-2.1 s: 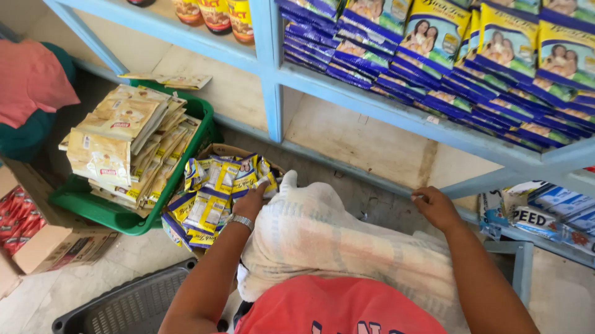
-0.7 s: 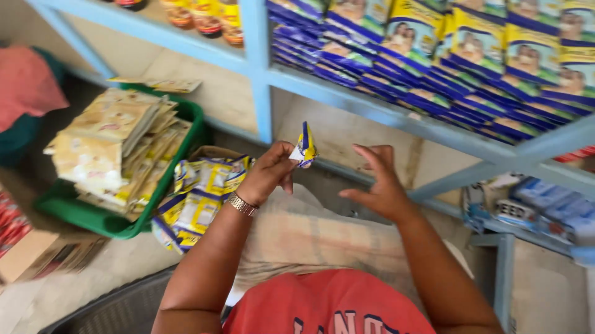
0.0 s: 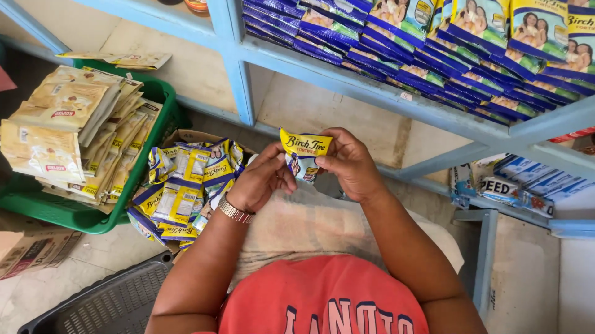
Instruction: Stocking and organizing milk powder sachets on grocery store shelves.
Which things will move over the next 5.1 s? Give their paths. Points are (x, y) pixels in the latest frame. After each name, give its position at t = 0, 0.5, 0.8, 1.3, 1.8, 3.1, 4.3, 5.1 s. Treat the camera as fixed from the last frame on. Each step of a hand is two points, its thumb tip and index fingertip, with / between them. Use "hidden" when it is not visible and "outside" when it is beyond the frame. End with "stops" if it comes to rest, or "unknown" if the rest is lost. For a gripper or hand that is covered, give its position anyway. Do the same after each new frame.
single yellow Birch Tree milk sachet: (304, 154) (320, 153) (314, 158) (278, 160) (207, 189) hidden hidden hidden
yellow Birch Tree twin sachet strip: (179, 201) (179, 201) (179, 201) (179, 201) (179, 201) (196, 161) (384, 158) (387, 169)
left hand: (282, 157)/(297, 152) (294, 160)/(295, 147) (296, 169)/(294, 157) (253, 167)/(254, 165) (194, 202)/(196, 195) (162, 178)/(166, 153) (330, 169)/(347, 162) (329, 175)/(332, 170)
right hand: (319, 161)/(317, 137) (320, 168)/(327, 149) (315, 165)/(324, 149) (303, 165)/(304, 154) (339, 165)/(337, 159) (337, 179)/(334, 172) (410, 160)/(402, 149) (412, 173)/(414, 162)

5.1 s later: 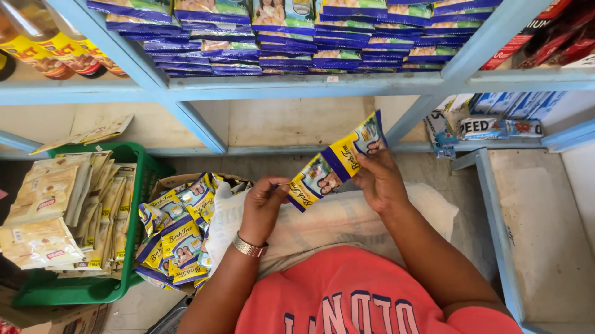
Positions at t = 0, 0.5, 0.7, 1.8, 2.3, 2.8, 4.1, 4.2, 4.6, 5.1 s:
yellow Birch Tree twin sachet strip: (337, 161) (329, 189) (327, 169) (325, 179) (316, 172) (325, 132) outside outside outside outside
left hand: (286, 188)/(288, 183) (322, 184)/(327, 179) (312, 166)/(312, 152) (318, 181)/(316, 169) (306, 170)/(307, 162) (305, 171)/(308, 157) (272, 1)/outside outside (273, 20)/outside (186, 190)/(187, 180)
right hand: (363, 155)/(362, 143) (322, 192)/(317, 178) (330, 169)/(330, 168) (317, 166)/(313, 161) (318, 145)/(318, 124) (337, 116)/(332, 107) outside outside outside outside

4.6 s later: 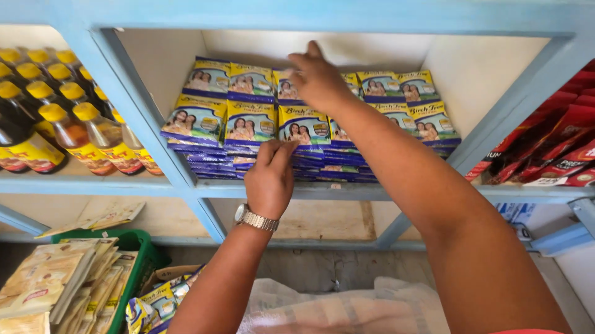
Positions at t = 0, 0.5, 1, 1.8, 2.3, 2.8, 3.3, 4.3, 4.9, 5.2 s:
yellow Birch Tree twin sachet strip: (301, 108) (295, 125) stops
yellow Birch Tree twin sachet strip: hidden hidden hidden (118, 333) (118, 333) (118, 333) (118, 333) outside (114, 330) (227, 281)
left hand: (286, 159)/(295, 142) (194, 282)/(197, 272) (153, 315)/(155, 298) outside/(212, 333) outside outside outside/(197, 324) outside (94, 325)/(93, 319) (207, 267)/(208, 265)
right hand: (293, 67)/(295, 52) (258, 106)/(270, 81) (171, 254)/(121, 237) (317, 308)/(296, 283) (360, 296)/(355, 279) (359, 298)/(355, 280) (356, 293)/(355, 275) (359, 289)/(359, 275) (338, 284)/(332, 267) (272, 308)/(260, 263)

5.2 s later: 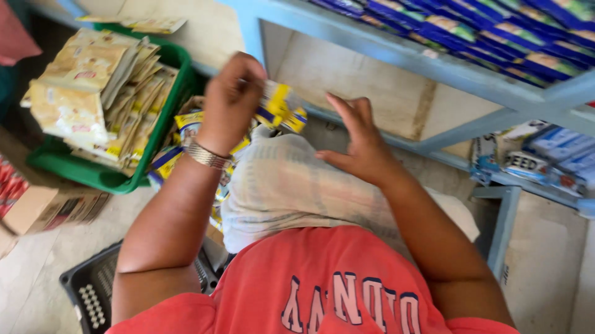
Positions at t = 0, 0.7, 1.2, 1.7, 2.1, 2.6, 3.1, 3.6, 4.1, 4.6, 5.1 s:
yellow Birch Tree twin sachet strip: (279, 108) (384, 144) (390, 148) (383, 151) (406, 137) (412, 138) (394, 152) (390, 144) (381, 145) (363, 135) (358, 121)
left hand: (258, 83)/(261, 79) (379, 124)/(386, 111) (372, 118)/(377, 113) (382, 126)/(392, 121) (391, 137)/(396, 114) (385, 138)/(383, 134) (390, 140)/(388, 134) (389, 117)/(384, 127) (377, 104)/(377, 119) (355, 89)/(357, 103) (343, 79)/(353, 86)
right hand: (319, 155)/(323, 101) (383, 146)/(386, 122) (389, 157)/(393, 124) (396, 146)/(390, 138) (449, 134)/(435, 128) (461, 135)/(449, 126) (425, 141)/(411, 135) (395, 147)/(393, 137) (361, 166)/(370, 146) (350, 171)/(347, 160) (373, 125)/(368, 121)

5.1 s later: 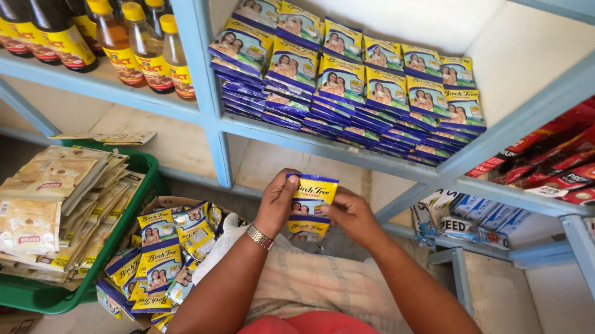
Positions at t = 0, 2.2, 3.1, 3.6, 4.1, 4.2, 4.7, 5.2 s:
yellow Birch Tree twin sachet strip: (158, 274) (158, 274) (169, 265) (175, 245) (270, 230) (285, 240) (294, 228) (311, 227)
left hand: (295, 177)/(303, 181) (126, 237)/(126, 231) (155, 250)/(156, 234) (157, 236)/(162, 228) (265, 218)/(273, 212) (283, 222)/(291, 215) (292, 224)/(298, 211) (314, 221)/(317, 209)
right hand: (322, 208)/(318, 205) (276, 99)/(275, 81) (366, 227)/(367, 219) (330, 233)/(329, 223) (269, 241)/(266, 189) (278, 239)/(274, 186) (304, 223)/(298, 194) (331, 221)/(311, 225)

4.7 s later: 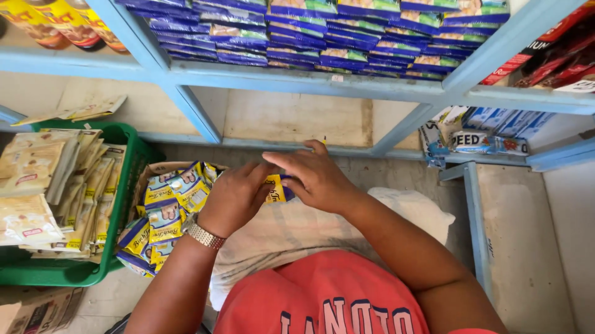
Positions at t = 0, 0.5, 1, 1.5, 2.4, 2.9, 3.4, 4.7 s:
yellow Birch Tree twin sachet strip: (277, 186) (301, 176) (349, 138) (325, 59) outside outside hidden hidden
left hand: (271, 186)/(274, 170) (297, 177)/(298, 162) (311, 174)/(312, 153) (289, 127)/(290, 105) outside (188, 124)/(192, 115) (196, 251)/(194, 241) (218, 257)/(219, 246)
right hand: (285, 182)/(267, 152) (322, 166)/(301, 174) (385, 123)/(387, 113) (381, 13)/(380, 7) outside outside (202, 97)/(187, 80) (338, 188)/(337, 178)

